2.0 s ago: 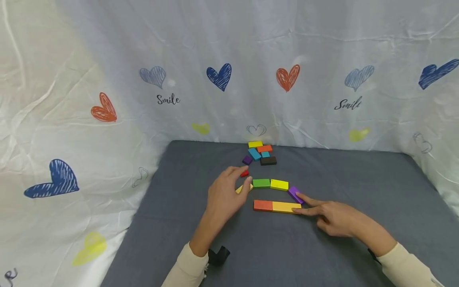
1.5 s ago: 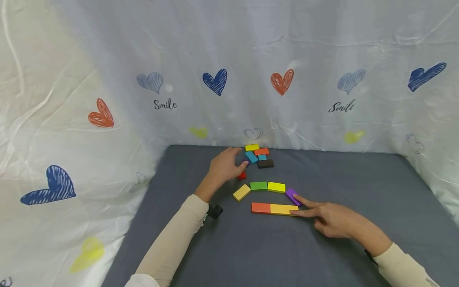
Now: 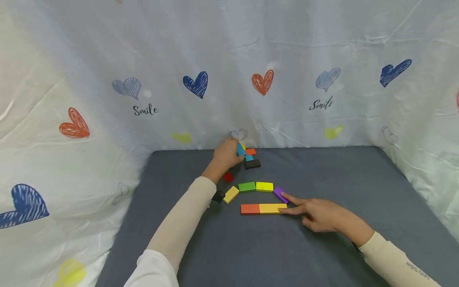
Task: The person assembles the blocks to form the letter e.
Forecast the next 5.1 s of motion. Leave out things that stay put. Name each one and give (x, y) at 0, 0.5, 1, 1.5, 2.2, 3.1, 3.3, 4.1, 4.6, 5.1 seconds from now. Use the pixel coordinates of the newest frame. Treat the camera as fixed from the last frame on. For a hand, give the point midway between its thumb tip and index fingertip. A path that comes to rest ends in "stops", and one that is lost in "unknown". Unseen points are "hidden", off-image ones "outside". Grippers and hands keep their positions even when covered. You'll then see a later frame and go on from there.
long blue block: (241, 151) (232, 174) (225, 224) (224, 231) (227, 217) (227, 213) stops
left hand: (239, 152) (233, 175) (225, 226) (226, 243) (228, 231) (228, 226) (228, 226) (227, 218) (221, 184) (225, 177)

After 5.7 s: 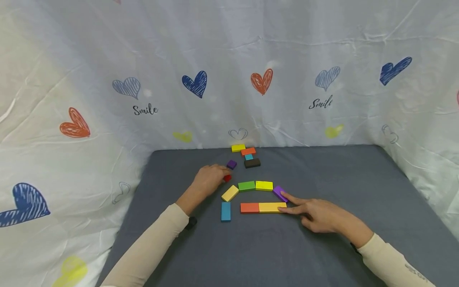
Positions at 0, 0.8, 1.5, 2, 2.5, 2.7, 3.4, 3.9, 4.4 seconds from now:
small red block: (227, 178) (214, 181) (236, 206) stops
left hand: (226, 178) (214, 183) (236, 209) (235, 209) (235, 210) (235, 210) (241, 203) (241, 192) (245, 181)

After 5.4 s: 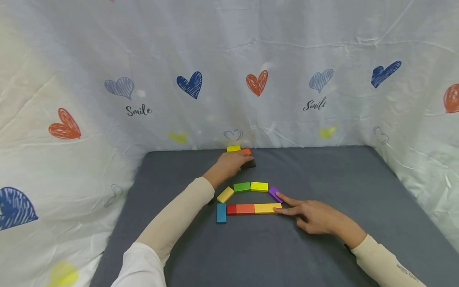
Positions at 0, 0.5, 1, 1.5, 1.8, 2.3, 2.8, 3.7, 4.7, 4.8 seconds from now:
black block: (249, 164) (250, 165) (251, 165) (250, 166) (246, 164) (241, 183) (230, 234) (226, 247) (225, 237) (225, 235)
left hand: (245, 164) (247, 162) (248, 165) (250, 167) (249, 164) (241, 184) (231, 235) (231, 266) (230, 256) (230, 256)

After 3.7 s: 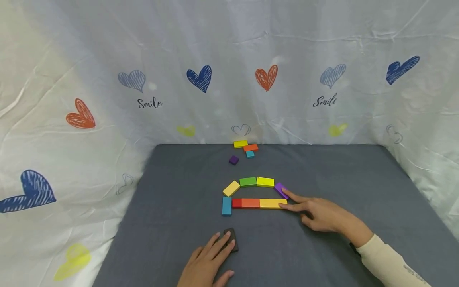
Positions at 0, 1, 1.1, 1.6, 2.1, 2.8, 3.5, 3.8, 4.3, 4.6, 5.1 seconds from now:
black block: (231, 239) (230, 229) stops
left hand: (235, 258) (234, 248) (234, 248) (234, 246) (233, 246) (232, 240) (223, 200) (233, 183) (235, 152) (238, 147) (239, 145)

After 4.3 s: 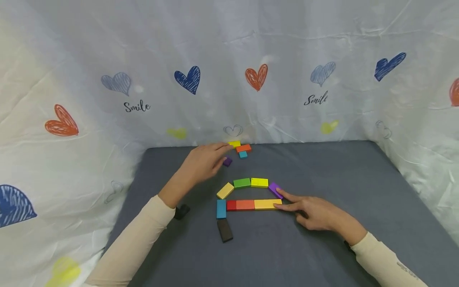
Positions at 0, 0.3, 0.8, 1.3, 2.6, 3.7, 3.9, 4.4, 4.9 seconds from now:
yellow block: (235, 143) (235, 143) (234, 145) (227, 146) (184, 189) (227, 263) (227, 263) (235, 258) (239, 253)
left hand: (227, 154) (230, 148) (232, 146) (224, 152) (181, 191) (225, 268) (224, 279) (234, 277) (238, 272)

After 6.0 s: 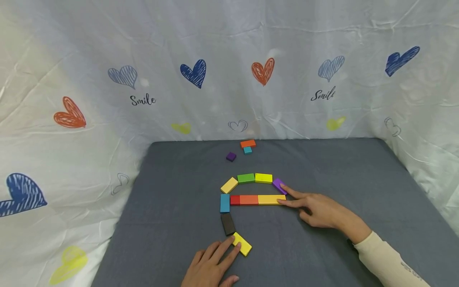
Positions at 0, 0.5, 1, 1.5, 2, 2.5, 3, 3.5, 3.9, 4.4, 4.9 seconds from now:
orange block: (248, 143) (248, 143) (248, 143) (248, 143) (248, 143) (248, 143) (248, 143) (250, 143) (225, 143) (198, 155) (195, 192)
left hand: (241, 263) (241, 263) (242, 263) (241, 260) (217, 201) (227, 144) (244, 142) (244, 147) (223, 145) (197, 158) (192, 198)

